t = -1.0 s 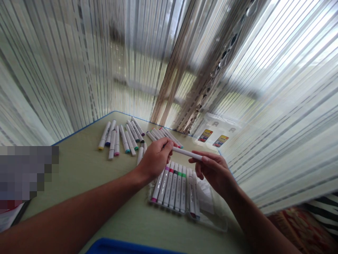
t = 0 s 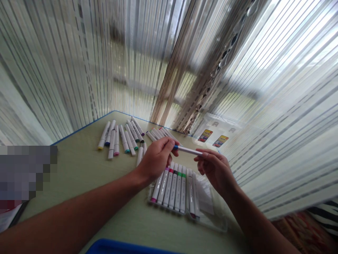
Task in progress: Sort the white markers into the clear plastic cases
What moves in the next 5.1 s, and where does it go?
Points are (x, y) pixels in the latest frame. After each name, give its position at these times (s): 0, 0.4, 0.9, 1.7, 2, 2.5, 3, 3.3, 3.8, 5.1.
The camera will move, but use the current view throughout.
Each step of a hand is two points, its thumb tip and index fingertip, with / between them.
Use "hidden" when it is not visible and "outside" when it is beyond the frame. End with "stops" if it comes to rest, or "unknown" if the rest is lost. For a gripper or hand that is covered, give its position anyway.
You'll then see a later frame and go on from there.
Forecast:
white marker with blue ends: (188, 150) (191, 150) (188, 155) (188, 164) (188, 161) (187, 155) (193, 149) (194, 149) (192, 152) (187, 160)
left hand: (175, 141)/(180, 147) (178, 146)/(182, 145) (183, 154)/(183, 154) (191, 166)/(189, 164) (188, 161)/(188, 162) (183, 150)/(182, 158) (178, 145)/(183, 146) (181, 149)/(185, 146) (181, 151)/(182, 150) (188, 160)/(188, 160)
right hand: (202, 154)/(198, 150) (204, 153)/(200, 150) (200, 155)/(196, 154) (189, 166)/(189, 167) (195, 160)/(193, 161) (204, 154)/(197, 153) (209, 148)/(203, 149) (209, 148)/(204, 149) (207, 150)/(202, 150) (193, 162)/(189, 159)

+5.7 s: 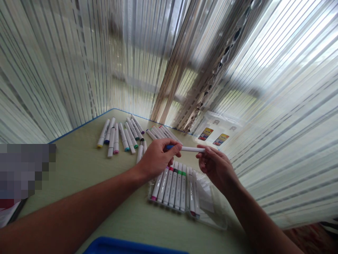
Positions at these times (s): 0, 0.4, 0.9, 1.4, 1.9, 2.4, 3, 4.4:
white marker with blue ends: (189, 149) (193, 147) (190, 150) (187, 159) (188, 161) (187, 152) (193, 148) (187, 156)
left hand: (185, 147)/(183, 148) (178, 144)/(183, 143) (181, 148)/(182, 147) (188, 160)/(186, 161) (189, 160)/(188, 163) (183, 149)/(183, 156) (178, 146)/(182, 145) (189, 156)/(188, 155)
right hand: (205, 149)/(198, 146) (209, 144)/(202, 146) (206, 147)/(200, 150) (193, 160)/(192, 161) (193, 159)/(191, 161) (204, 150)/(197, 150) (208, 145)/(202, 147) (197, 156)/(195, 154)

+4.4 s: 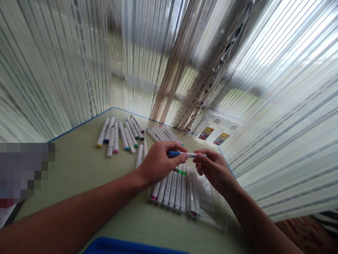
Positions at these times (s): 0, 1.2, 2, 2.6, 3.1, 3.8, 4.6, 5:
white marker with blue ends: (187, 155) (198, 169) (200, 172) (190, 165) (188, 171) (184, 164) (198, 181) (195, 186)
left hand: (190, 156)/(188, 155) (201, 176)/(206, 167) (203, 180)/(210, 172) (182, 162)/(189, 158) (186, 167)/(194, 168) (187, 156)/(185, 154) (197, 195)/(200, 189) (204, 221)/(211, 205)
right hand: (198, 155)/(195, 154) (195, 159)/(192, 158) (196, 158)/(193, 157) (194, 175)/(200, 165) (199, 180)/(204, 171) (191, 169)/(183, 167) (198, 164)/(198, 159) (195, 170)/(197, 165)

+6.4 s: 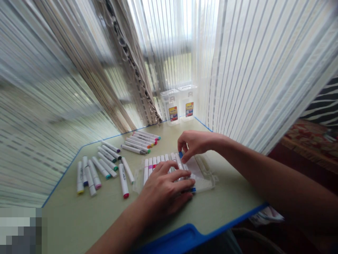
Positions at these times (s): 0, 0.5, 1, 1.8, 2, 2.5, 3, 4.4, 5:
white marker with pale ends: (90, 181) (90, 181) (90, 181) (88, 173) (93, 171) (119, 153) (157, 151) stops
left hand: (192, 196)/(198, 186) (188, 187)/(186, 173) (142, 158)/(145, 157) (90, 185)/(91, 176) (100, 184)/(96, 175) (106, 162)/(113, 158) (149, 155)/(153, 149) (144, 158)/(153, 148) (147, 162)/(152, 148)
right hand: (184, 166)/(181, 154) (171, 147)/(175, 147) (165, 155)/(170, 158) (166, 152)/(169, 156) (166, 153)/(170, 157) (164, 148)/(166, 150) (164, 141)/(165, 148) (167, 139)/(167, 140) (168, 137)/(167, 138)

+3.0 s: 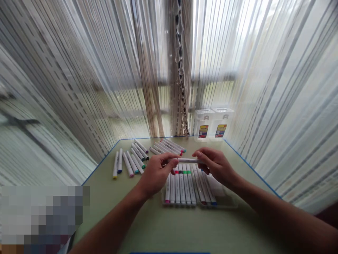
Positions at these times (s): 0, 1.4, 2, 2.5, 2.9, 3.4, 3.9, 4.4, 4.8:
left hand: (180, 162)/(182, 158) (179, 163)/(186, 156) (181, 167)/(186, 156) (180, 164)/(185, 159) (181, 166)/(185, 159) (178, 161)/(184, 159) (180, 163)/(183, 160) (182, 168)/(185, 159) (178, 161)/(183, 164)
right hand: (197, 153)/(194, 160) (200, 152)/(198, 153) stops

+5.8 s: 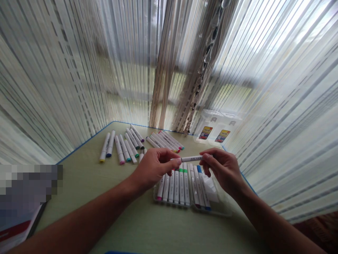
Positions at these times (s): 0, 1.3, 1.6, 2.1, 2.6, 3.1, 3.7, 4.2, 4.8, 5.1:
white marker with pale ends: (189, 159) (186, 168) (188, 168) (183, 159) (184, 157) (187, 155) (191, 169) (186, 155) (185, 157) (189, 157)
left hand: (183, 162)/(181, 162) (188, 169)/(186, 169) (187, 169)/(186, 168) (178, 157)/(179, 158) (171, 150)/(175, 153) (170, 149)/(175, 151) (190, 171)/(192, 169) (172, 151)/(176, 152) (175, 151)/(178, 154) (179, 154)/(183, 155)
right hand: (204, 156)/(201, 155) (191, 170)/(191, 172) (189, 173)/(190, 171) (194, 165)/(190, 162) (202, 161)/(192, 155) (207, 158)/(196, 154) (189, 174)/(191, 172) (203, 157)/(194, 153) (200, 161)/(195, 155) (201, 157)/(197, 155)

